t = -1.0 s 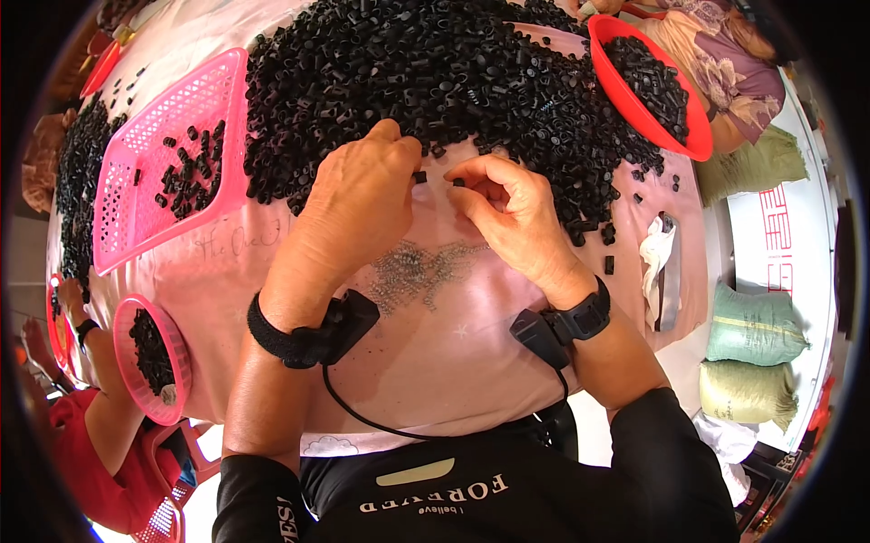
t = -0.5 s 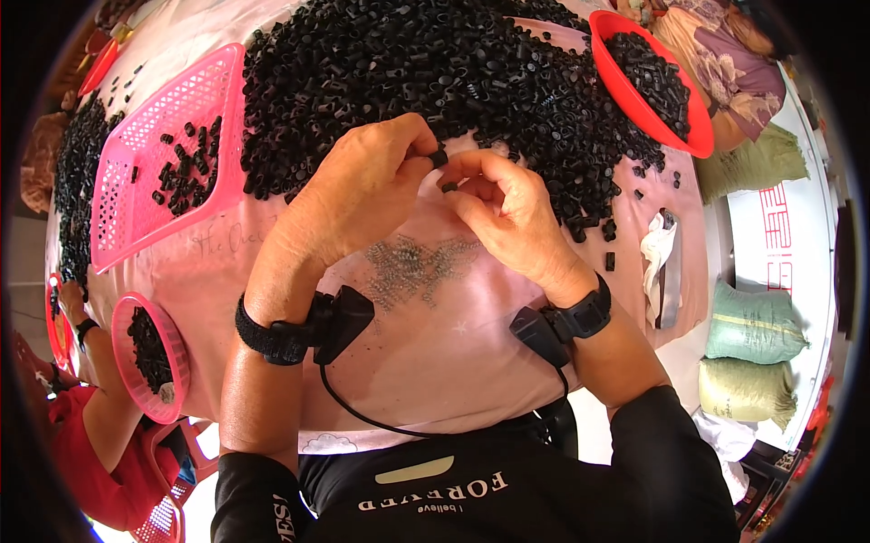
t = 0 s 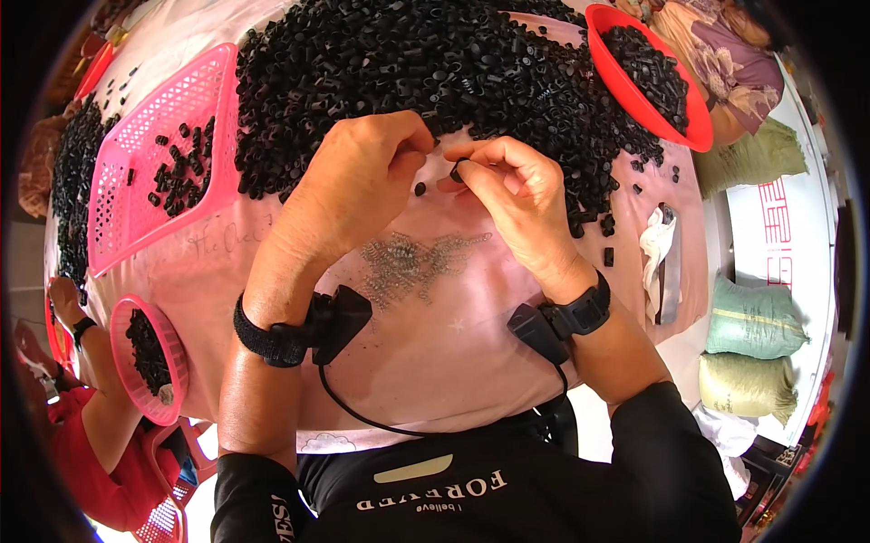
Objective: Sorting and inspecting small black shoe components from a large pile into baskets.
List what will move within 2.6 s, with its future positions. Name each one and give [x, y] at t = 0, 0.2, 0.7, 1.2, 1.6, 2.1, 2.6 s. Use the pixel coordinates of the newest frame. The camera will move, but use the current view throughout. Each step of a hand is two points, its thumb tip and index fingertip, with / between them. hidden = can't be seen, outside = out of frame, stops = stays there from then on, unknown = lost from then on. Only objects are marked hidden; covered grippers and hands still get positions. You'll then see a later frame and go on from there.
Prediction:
small black plastic cap: [458, 171] [459, 167] [472, 146] [499, 134] [503, 133] [493, 135] [454, 159]
left hand: [418, 162]/[423, 151] [411, 175]/[419, 167] [416, 199]/[422, 192] [463, 241]/[460, 234] [450, 212]/[449, 206] [439, 185]/[432, 178] [423, 160]/[422, 150]
right hand: [460, 166]/[458, 162] [459, 170]/[461, 162] [465, 158]/[462, 143] [505, 129]/[487, 123] [505, 128]/[487, 122] [497, 130]/[479, 122] [455, 165]/[445, 151]

